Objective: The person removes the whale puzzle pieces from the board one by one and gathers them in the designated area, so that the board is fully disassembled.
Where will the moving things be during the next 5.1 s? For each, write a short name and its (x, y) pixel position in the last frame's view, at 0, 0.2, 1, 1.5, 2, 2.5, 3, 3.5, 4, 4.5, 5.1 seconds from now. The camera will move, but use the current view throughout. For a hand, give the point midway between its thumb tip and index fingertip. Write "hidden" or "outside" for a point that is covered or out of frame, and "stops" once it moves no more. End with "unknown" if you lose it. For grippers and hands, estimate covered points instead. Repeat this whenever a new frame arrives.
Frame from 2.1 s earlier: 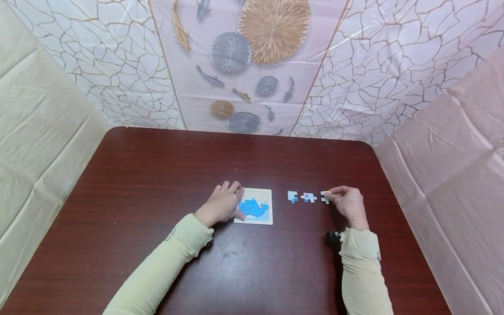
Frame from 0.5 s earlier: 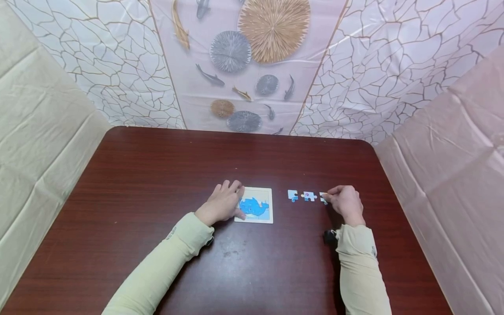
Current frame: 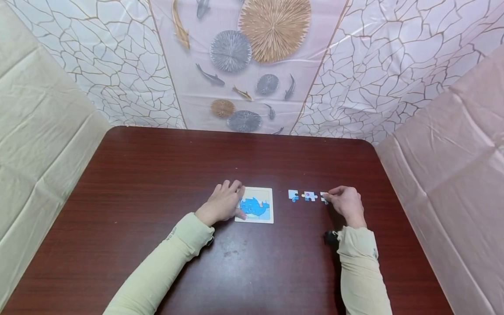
right hand: (331, 194) (331, 194) (331, 192) (284, 189) (247, 202) (248, 201) (248, 202) (248, 202) (250, 204) (252, 201) (254, 200)

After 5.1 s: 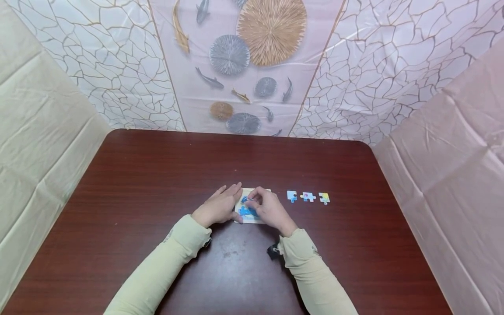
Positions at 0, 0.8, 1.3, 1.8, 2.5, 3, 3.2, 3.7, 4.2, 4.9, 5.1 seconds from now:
blue whale-head puzzle piece: (247, 201) (299, 203) (299, 212) (295, 211) stops
right hand: (253, 201) (306, 203) (304, 210) (300, 206) stops

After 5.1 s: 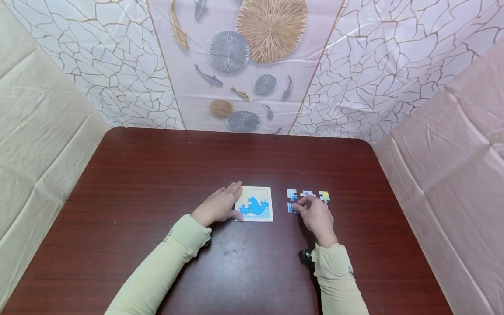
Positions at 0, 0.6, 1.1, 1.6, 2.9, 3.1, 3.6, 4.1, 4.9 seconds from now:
right hand: (300, 205) (300, 205) (300, 204) (300, 205) (257, 199) stops

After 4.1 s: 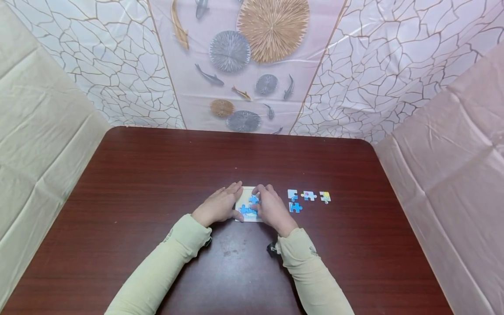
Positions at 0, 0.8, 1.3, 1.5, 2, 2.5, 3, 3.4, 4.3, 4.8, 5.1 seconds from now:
blue whale-body puzzle piece: (254, 200) (254, 200) (254, 201) (254, 202) (277, 197) (318, 204) (311, 209) stops
right hand: (259, 200) (259, 200) (258, 201) (258, 201) (281, 195) (323, 201) (316, 205) (316, 206) (316, 207) (308, 200) (281, 199)

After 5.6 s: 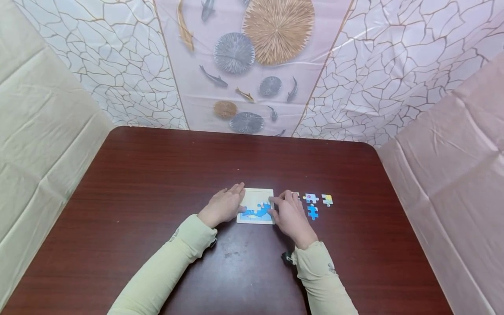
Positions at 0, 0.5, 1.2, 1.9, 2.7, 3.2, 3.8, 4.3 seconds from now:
whale-tail puzzle piece: (266, 207) (266, 206) (267, 206) (267, 207) (276, 206) (313, 204) (338, 216) (331, 213)
right hand: (273, 204) (273, 206) (274, 205) (275, 208) (282, 208) (316, 205) (344, 214) (339, 213)

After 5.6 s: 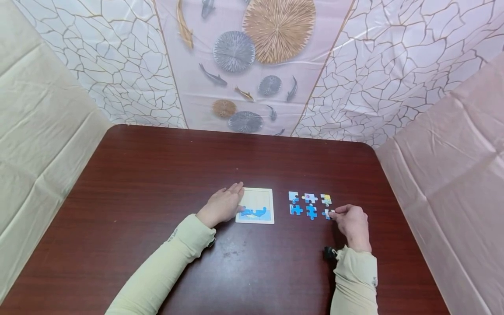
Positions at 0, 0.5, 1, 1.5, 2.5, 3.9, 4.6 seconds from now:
right hand: (337, 214) (336, 213) (323, 205) (262, 205) (250, 209) stops

